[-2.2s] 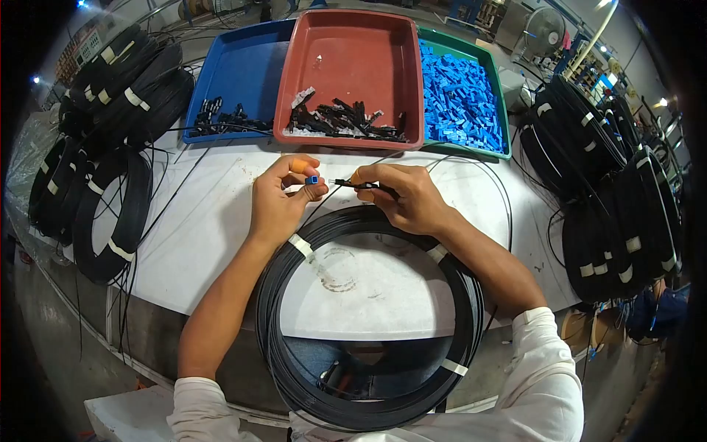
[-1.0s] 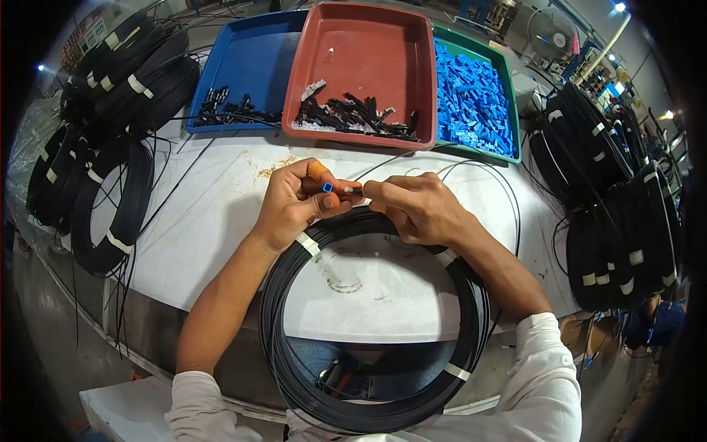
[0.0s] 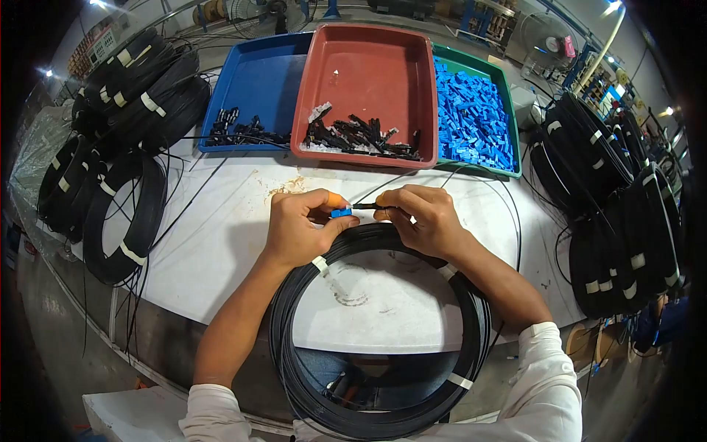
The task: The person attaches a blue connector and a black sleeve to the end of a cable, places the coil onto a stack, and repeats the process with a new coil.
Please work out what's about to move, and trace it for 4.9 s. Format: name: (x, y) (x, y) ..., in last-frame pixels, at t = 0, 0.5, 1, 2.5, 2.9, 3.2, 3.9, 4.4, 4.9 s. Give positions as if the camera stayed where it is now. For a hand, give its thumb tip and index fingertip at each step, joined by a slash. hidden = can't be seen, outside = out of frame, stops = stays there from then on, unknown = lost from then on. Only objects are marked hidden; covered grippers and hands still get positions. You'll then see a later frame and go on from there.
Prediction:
blue connector housing: (341, 212) (338, 211) (351, 216) (361, 203) (365, 214) (361, 216) (367, 224) stops
left hand: (354, 221)/(342, 210) (350, 218)/(341, 209) (356, 224)/(351, 212) (356, 209)/(355, 201) (359, 221)/(354, 214) (355, 222)/(352, 217) (358, 227)/(356, 227) stops
right hand: (388, 210)/(382, 203) (385, 212)/(382, 207) (377, 222)/(375, 212) (384, 206)/(385, 200) (389, 227)/(393, 222) (386, 222)/(383, 215) (391, 228)/(384, 223) (379, 238)/(381, 223) (385, 235)/(390, 227)

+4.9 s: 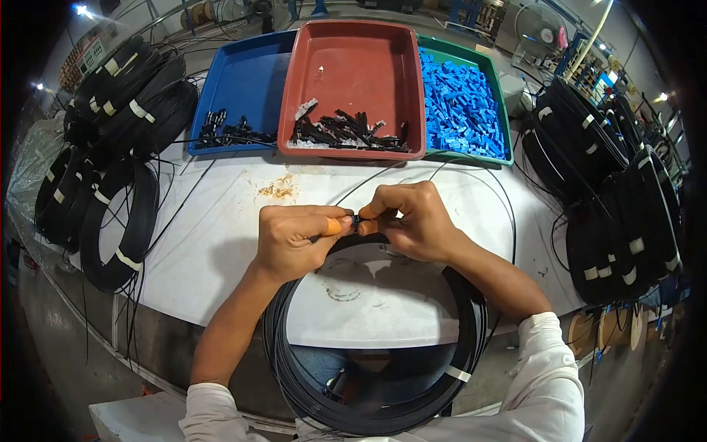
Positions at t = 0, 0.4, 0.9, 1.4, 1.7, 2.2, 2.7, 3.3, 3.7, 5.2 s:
left hand: (342, 223)/(342, 221) (348, 228)/(344, 228) (340, 224)/(344, 221) (336, 222)/(342, 216) (343, 227)/(346, 226) (340, 230)/(344, 223) (341, 229)/(342, 226) (342, 226)/(341, 223) (344, 222)/(342, 215) (307, 220)/(299, 180)
right hand: (373, 228)/(377, 219) (374, 226)/(374, 222) (372, 232)/(371, 221) (366, 230)/(372, 221) (375, 228)/(373, 223) (371, 231)/(377, 223) (377, 224)/(375, 222) (380, 221)/(377, 220) (375, 212)/(374, 213) (367, 232)/(358, 197)

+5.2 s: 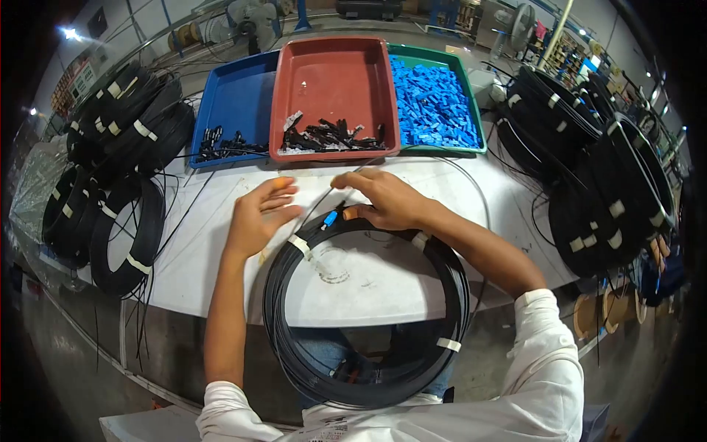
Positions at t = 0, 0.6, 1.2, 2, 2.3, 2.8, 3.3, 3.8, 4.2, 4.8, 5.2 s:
taped coil of black cable: (366, 306) (367, 319) (367, 323) outside (303, 378) (334, 344) (345, 308) (357, 288) (354, 288) (338, 280) (338, 278)
blue connector housing: (329, 219) (307, 236) (289, 262) (522, 434) (512, 435) hidden hidden hidden hidden hidden hidden
left hand: (297, 212)/(289, 180) (264, 375)/(271, 339) (318, 379)/(264, 348) outside outside (315, 404)/(325, 432) (321, 369)/(333, 400) (270, 185)/(257, 143) (305, 157)/(307, 127) (214, 140)/(211, 130) (228, 135)/(233, 128)
right hand: (350, 219)/(339, 190) (384, 326)/(375, 289) (356, 149)/(391, 154) (645, 169)/(628, 125) (556, 197)/(553, 205) (527, 182)/(522, 173) (473, 46)/(508, 38) (383, 112)/(376, 106) (375, 141)/(363, 134) (309, 165)/(291, 160) (308, 174)/(295, 169)

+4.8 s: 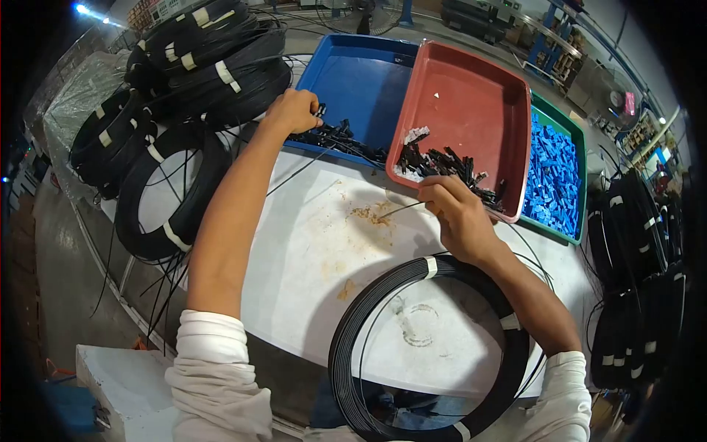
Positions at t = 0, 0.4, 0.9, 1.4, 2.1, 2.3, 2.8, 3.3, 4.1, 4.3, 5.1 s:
taped coil of black cable: (429, 351) (429, 350) (431, 348) (432, 348) (434, 349) (433, 352) (432, 356) (432, 359) (461, 368) (460, 364) (450, 362)
small black sleeve: hidden hidden hidden hidden hidden hidden hidden (338, 130) (473, 198) (471, 211) (463, 225)
left hand: (314, 119)/(313, 105) (334, 120)/(340, 113) (327, 121)/(338, 129) (306, 91)/(317, 84) (321, 136)/(330, 125) (328, 134)/(335, 125) (337, 131)/(340, 123) (338, 132)/(334, 126) (464, 204)/(466, 191) (463, 218)/(465, 204) (456, 232)/(458, 220)
right hand: (437, 208)/(423, 198) (432, 218)/(421, 208) (429, 227)/(416, 214) (430, 227)/(415, 209) (433, 226)/(419, 213) (433, 232)/(421, 218) (440, 233)/(432, 218) (443, 232)/(435, 217) (507, 233)/(508, 221) (505, 236)/(503, 223) (498, 238)/(496, 230)

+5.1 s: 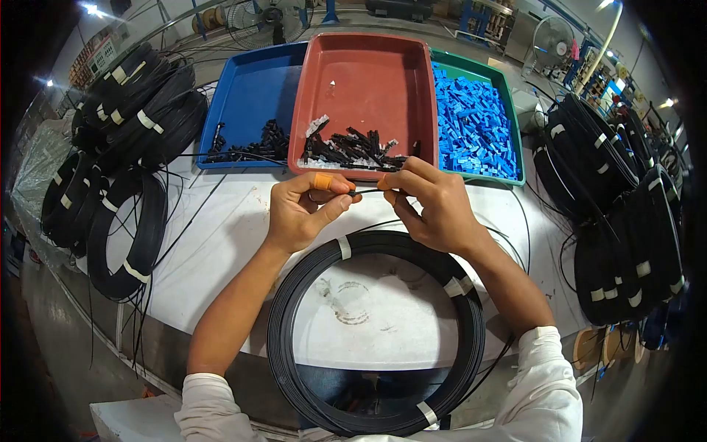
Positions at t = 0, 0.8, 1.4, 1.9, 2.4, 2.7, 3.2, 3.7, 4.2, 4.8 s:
small black sleeve: (351, 193) (368, 204) (379, 210) hidden hidden hidden hidden hidden hidden hidden
long black connector body: hidden hidden hidden hidden hidden hidden (385, 136) (367, 137) (352, 202) (361, 220)
left hand: (346, 202)/(343, 190) (361, 211)/(360, 201) (352, 213)/(355, 203) (311, 168)/(306, 163) (349, 140)/(359, 138) (368, 156)/(376, 149) (384, 137)/(386, 128) (366, 133)/(373, 123) (355, 199)/(357, 173) (362, 224)/(359, 205)
right hand: (394, 197)/(386, 188) (387, 205)/(375, 196) (381, 217)/(370, 209) (394, 200)/(389, 194) (393, 206)/(392, 198) (393, 207)/(392, 198) (391, 208)/(390, 198) (398, 202)/(394, 192) (405, 203)/(402, 193) (393, 230)/(391, 220)

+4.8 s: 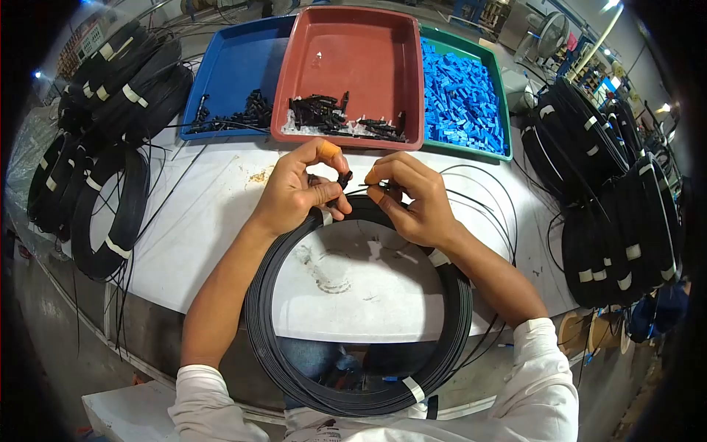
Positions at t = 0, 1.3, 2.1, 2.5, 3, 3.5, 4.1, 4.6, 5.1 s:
long black connector body: (342, 181) (354, 186) (344, 189) (349, 191) (350, 192) (350, 194) (346, 194) (341, 192) (316, 174)
left hand: (344, 185)/(341, 166) (344, 187)/(352, 179) (349, 199)/(351, 182) (340, 191)/(344, 183) (337, 189)/(343, 184) (332, 191)/(340, 188) (332, 189)/(343, 187) (325, 189)/(334, 185) (316, 174)/(319, 166)
right hand: (377, 193)/(374, 182) (374, 194)/(376, 186) (368, 199)/(369, 188) (362, 203)/(364, 193) (357, 202)/(363, 195) (358, 204)/(363, 197) (353, 206)/(359, 198) (349, 212)/(354, 199) (366, 191)/(369, 180)

